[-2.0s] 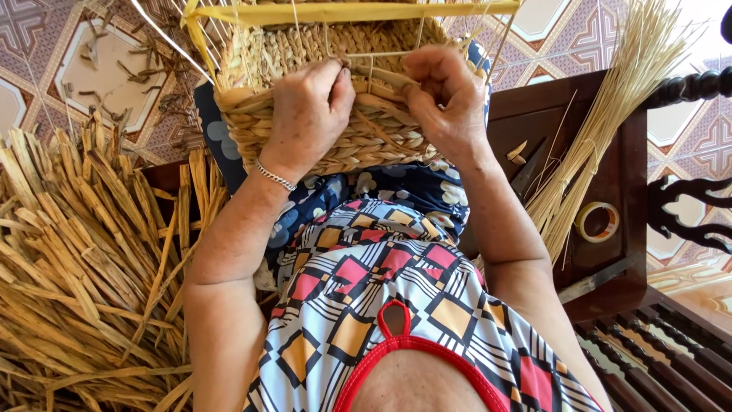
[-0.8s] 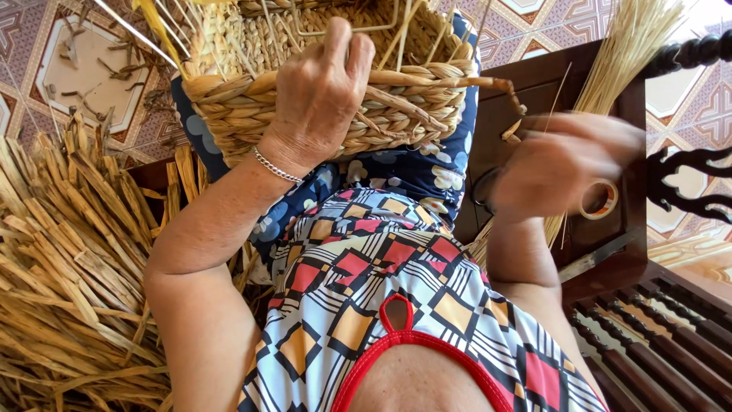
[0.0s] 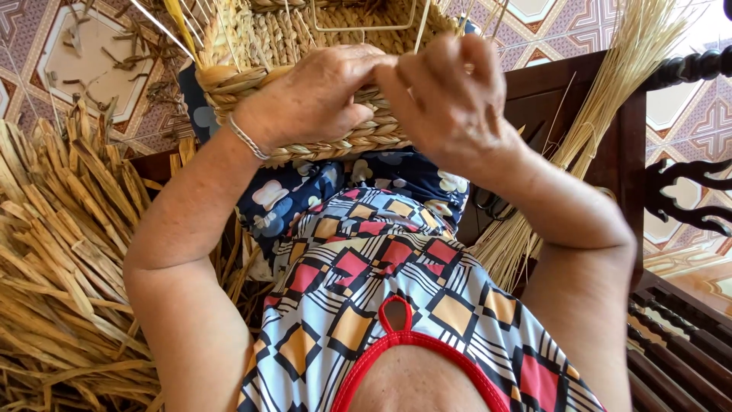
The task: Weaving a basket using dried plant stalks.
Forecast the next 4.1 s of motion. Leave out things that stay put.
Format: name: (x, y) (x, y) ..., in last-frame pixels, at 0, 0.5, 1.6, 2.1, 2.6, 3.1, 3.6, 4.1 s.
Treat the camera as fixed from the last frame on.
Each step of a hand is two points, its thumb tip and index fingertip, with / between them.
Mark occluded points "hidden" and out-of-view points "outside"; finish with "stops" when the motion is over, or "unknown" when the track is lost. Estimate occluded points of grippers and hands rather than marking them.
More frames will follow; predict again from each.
woven basket on wire frame: (332, 63) (322, 62) (310, 89) (360, 62) (373, 69) (378, 86) (361, 85) (340, 93)
left hand: (370, 105)/(401, 53) (370, 86)/(363, 68) (360, 42)/(346, 17) (202, 114)/(184, 96) (121, 300)/(88, 314) (160, 292)/(139, 294) (217, 259)/(195, 267) (148, 200)/(134, 196)
right hand: (390, 66)/(392, 60) (395, 64)/(413, 63) (415, 69)/(434, 84) (491, 62)/(501, 70) (515, 66)/(527, 77) (511, 80)/(520, 83) (495, 69)/(507, 75) (482, 88)/(488, 86)

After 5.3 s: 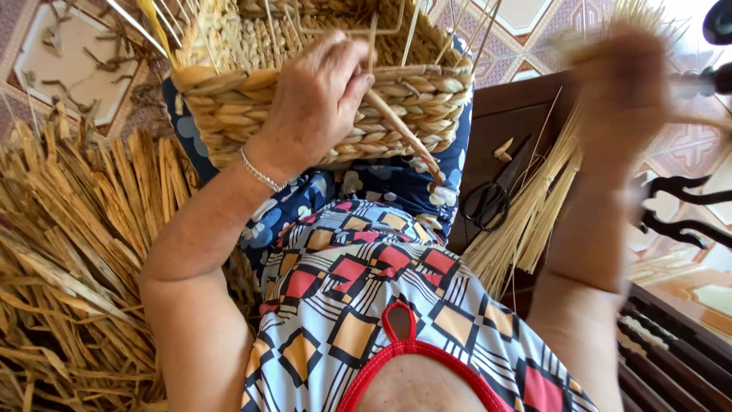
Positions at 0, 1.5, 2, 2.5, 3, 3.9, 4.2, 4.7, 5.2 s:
woven basket on wire frame: (326, 66) (329, 70) (322, 69) (324, 68) (354, 61) (380, 50) (381, 55) (346, 64) (346, 64)
dried plant stalk: (686, 118) (424, 100) (463, 147) (447, 139) (469, 127) stops
dried plant stalk: hidden hidden hidden hidden hidden hidden hidden (291, 129) (359, 124)
left hand: (371, 74)/(363, 62) (396, 92)/(422, 56) (411, 77)/(405, 65) (401, 71)/(398, 63) (425, 30)/outside unknown
right hand: (596, 55)/(618, 38) (464, 54)/(468, 54) (471, 57)/(477, 65) (441, 73)/(477, 83) (472, 60)/(488, 84) (507, 56)/(516, 73) (506, 55)/(516, 63) (361, 134)/(354, 93) (431, 105)/(423, 86)

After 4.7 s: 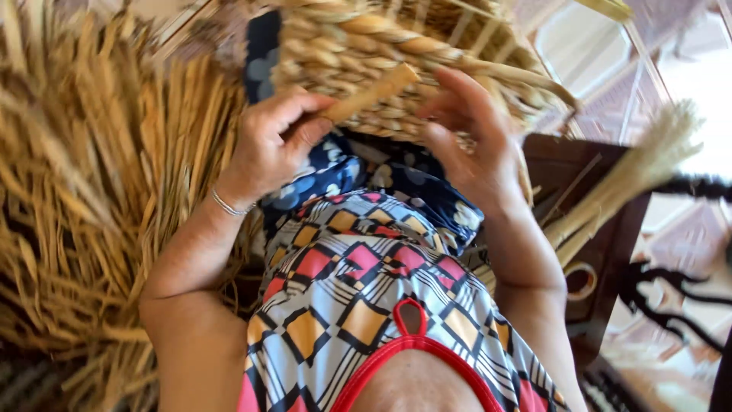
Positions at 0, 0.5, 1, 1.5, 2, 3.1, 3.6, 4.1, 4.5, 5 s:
dried plant stalk: (523, 172) (523, 172) (523, 172) (523, 172) (523, 172) (523, 172) (523, 172) (523, 172) (537, 163) (535, 173)
dried plant stalk: (366, 96) (440, 110) (444, 124) (421, 102) (438, 134) (436, 127) (516, 123) (580, 177) (731, 237) (560, 98)
left hand: (333, 123)/(332, 103) (401, 95)/(409, 77) (394, 125)/(394, 125) (405, 79)/(413, 66) (422, 165)/(405, 158) (430, 118)/(442, 111) (452, 145)/(460, 123) (479, 182)/(464, 167) (535, 87)/(552, 65) (526, 96)/(516, 102)
right hand: (435, 122)/(444, 81) (511, 116)/(511, 96) (495, 93)/(491, 91) (441, 140)/(440, 132) (456, 116)/(467, 107) (453, 124)/(460, 103) (577, 112)/(560, 112) outside/(705, 126) (712, 140)/(701, 121) (589, 95)/(605, 108)

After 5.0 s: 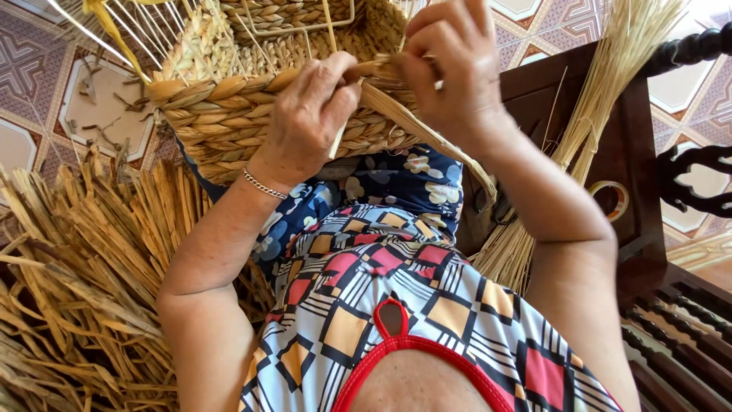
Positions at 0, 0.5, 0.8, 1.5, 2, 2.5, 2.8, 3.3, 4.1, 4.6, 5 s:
woven basket on wire frame: (295, 78) (298, 80) (297, 81) (296, 83) (290, 83) (290, 83) (287, 88) (289, 83) (287, 88) stops
dried plant stalk: (429, 135) (383, 105) (389, 101) (493, 163) (442, 153) (446, 152) (435, 148) (433, 151) (434, 150) (433, 147) (401, 126)
dried plant stalk: (377, 69) (372, 71) (393, 69) (474, 53) (421, 47) (414, 53) (407, 77) (424, 74) (415, 70) (410, 77) (444, 64)
left hand: (354, 81)/(346, 92) (363, 70)/(356, 76) (369, 39)/outside (367, 92)/(405, 50) (395, 72)/(396, 46) (391, 76)/(373, 77) (395, 48)/(375, 55) (390, 55)/(383, 52) (391, 70)/(385, 65) (399, 69)/(389, 65) (397, 68)/(390, 65)
right hand: (396, 54)/(417, 57) (373, 67)/(390, 65) (393, 99)/(408, 78) (437, 43)/(445, 29) (445, 31)/(441, 45) (407, 60)/(447, 52) (422, 70)/(436, 90) unknown

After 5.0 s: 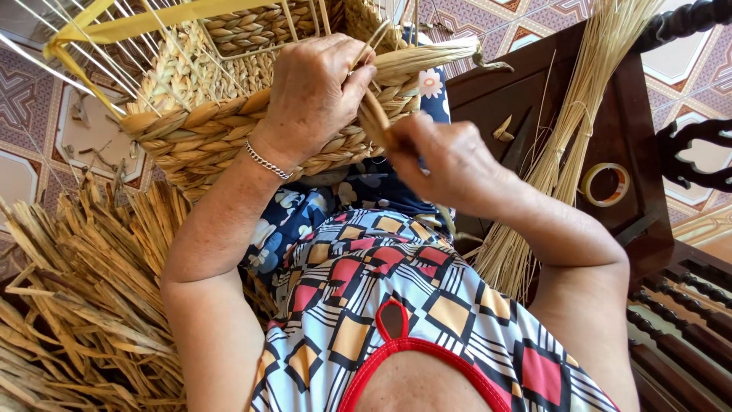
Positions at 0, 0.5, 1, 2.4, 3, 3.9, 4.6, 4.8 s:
dried plant stalk: (383, 126) (396, 76) (396, 66) (448, 120) (389, 66) (418, 108) (422, 116) (403, 104)
dried plant stalk: (423, 57) (395, 90) (465, 141) (463, 148) (554, 37) (383, 58) (392, 70) (401, 68)
left hand: (374, 66)/(367, 64) (370, 67)/(375, 63) (365, 50)/(363, 49) (389, 39)/(382, 54) (400, 89)/(394, 63) (371, 87)/(363, 90) (383, 48)/(368, 45) (381, 44)/(366, 5)
right hand: (396, 149)/(406, 136) (429, 80)/(406, 59) (414, 53)/(422, 56) (417, 65)/(418, 63) (408, 42)/(419, 36) (389, 52)/(424, 53) (406, 59)/(420, 66) (407, 106)/(436, 87)

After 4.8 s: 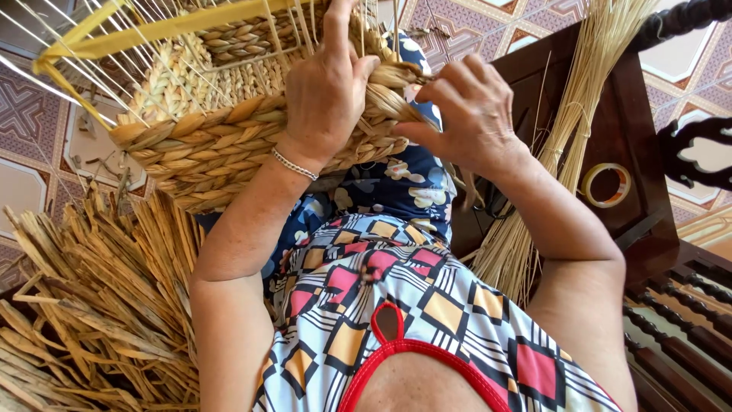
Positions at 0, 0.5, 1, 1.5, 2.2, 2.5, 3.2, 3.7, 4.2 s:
woven basket on wire frame: (261, 97) (261, 98) (256, 100) (257, 101) (241, 98) (232, 101) (198, 98) (265, 61) (280, 70)
dried plant stalk: (400, 111) (418, 53) (375, 11) (365, 0) (426, 21) (442, 53) (221, 95) (242, 104) (234, 119)
dried plant stalk: (398, 76) (432, 82) (453, 129) (447, 140) (432, 142) (422, 139) (220, 232) (246, 184) (258, 177)
left hand: (378, 53)/(362, 16) (386, 74)/(390, 41) (386, 60)/(377, 47) (397, 49)/(378, 62) (392, 43)/(377, 62) (376, 43)/(362, 70) outside (111, 107)/(115, 120) (137, 105)/(146, 123)
right hand: (405, 113)/(432, 94) (441, 30)/(451, 35) (398, 29)/(388, 19) (425, 26)/(418, 22) (475, 26)/(463, 32) (532, 15)/(502, 13) outside outside outside

